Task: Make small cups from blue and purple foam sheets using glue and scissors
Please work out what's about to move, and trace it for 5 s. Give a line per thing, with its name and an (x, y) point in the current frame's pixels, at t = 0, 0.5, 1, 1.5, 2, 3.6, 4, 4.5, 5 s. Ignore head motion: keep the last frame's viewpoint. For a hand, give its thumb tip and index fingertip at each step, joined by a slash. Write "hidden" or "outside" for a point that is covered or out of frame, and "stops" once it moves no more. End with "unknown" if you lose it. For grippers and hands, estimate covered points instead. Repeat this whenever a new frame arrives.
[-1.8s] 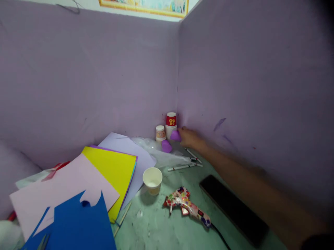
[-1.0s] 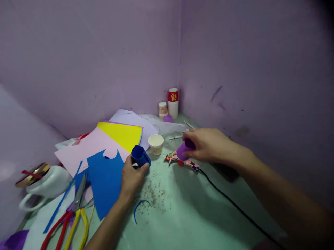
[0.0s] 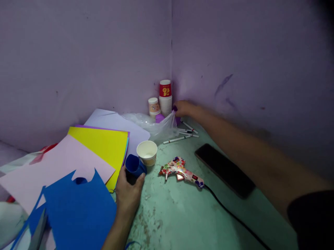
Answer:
printed paper cup: (147, 153) (147, 153) (147, 153) (148, 154) (147, 154) (148, 155) (149, 155) (155, 145) (155, 149)
right hand: (170, 110)/(173, 110) (178, 138)/(171, 116) (151, 165)/(150, 137) (147, 161)/(147, 137) (149, 163)/(147, 146) (154, 162)/(145, 145) (154, 162)/(147, 151) (151, 152)/(148, 131) (168, 156)/(154, 127)

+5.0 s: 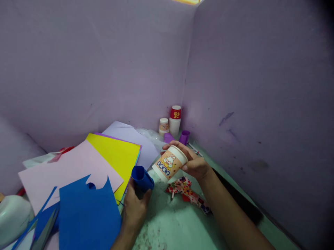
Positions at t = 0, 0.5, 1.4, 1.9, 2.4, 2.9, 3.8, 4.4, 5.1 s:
blue foam cup: (141, 179) (115, 171) (112, 170) (114, 170) (122, 176) (136, 185) (115, 176) (120, 173) (115, 169)
printed paper cup: (170, 163) (152, 168) (144, 166) (146, 166) (148, 164) (151, 164) (154, 164) (149, 167) (138, 172)
left hand: (149, 186)/(140, 179) (109, 184)/(119, 169) (108, 186)/(111, 169) (110, 187)/(116, 172) (117, 195)/(121, 172) (138, 207)/(136, 180) (109, 199)/(115, 167) (115, 191)/(114, 175) (109, 182)/(120, 165)
right hand: (183, 171)/(170, 145) (166, 181)/(159, 152) (151, 170)/(147, 149) (155, 175)/(150, 151) (158, 176)/(151, 146) (155, 161)/(154, 150) (156, 166)/(156, 162) (154, 176)/(150, 173) (145, 185)/(146, 159)

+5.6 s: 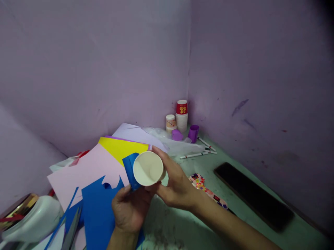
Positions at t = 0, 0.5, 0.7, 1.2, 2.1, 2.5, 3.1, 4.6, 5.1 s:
blue foam cup: (130, 170) (132, 172) (133, 173) (134, 173) (125, 168) (137, 175) (143, 223) (160, 239) outside
printed paper cup: (149, 169) (153, 167) (151, 171) (152, 169) (175, 153) (178, 156) (161, 173) stops
left hand: (128, 184)/(136, 166) (128, 186)/(132, 173) (132, 186)/(135, 179) (132, 185)/(135, 178) (123, 182)/(124, 175) (136, 190)/(136, 177) (140, 249)/(143, 223) outside/(147, 216) outside/(155, 228)
right hand: (150, 184)/(151, 149) (148, 187)/(149, 155) (146, 191)/(145, 163) (147, 191)/(146, 161) (174, 159)/(174, 147) (175, 163)/(176, 145) (168, 183)/(164, 158) (191, 204)/(186, 195) outside

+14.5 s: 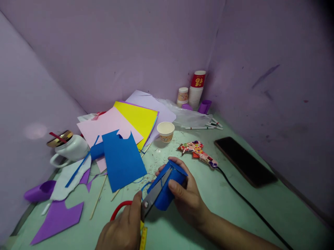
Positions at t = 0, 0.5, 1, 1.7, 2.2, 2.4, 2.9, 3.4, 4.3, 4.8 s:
blue foam cup: (168, 186) (170, 173) (169, 167) (164, 171) (164, 170) (164, 168) (170, 168) (171, 163) (173, 158) (172, 163)
red and yellow handled scissors: hidden (123, 181) (124, 171) (126, 170) (125, 172) (123, 172) (122, 171) (116, 173) (138, 184) (141, 185)
right hand: (170, 184)/(170, 161) (176, 164)/(170, 152) (172, 157)/(174, 154) (168, 165)/(169, 153) (169, 168)/(168, 153) (171, 165)/(169, 153) (174, 156)/(173, 151) (180, 150)/(176, 149) (180, 150)/(179, 146) (177, 156)/(177, 147)

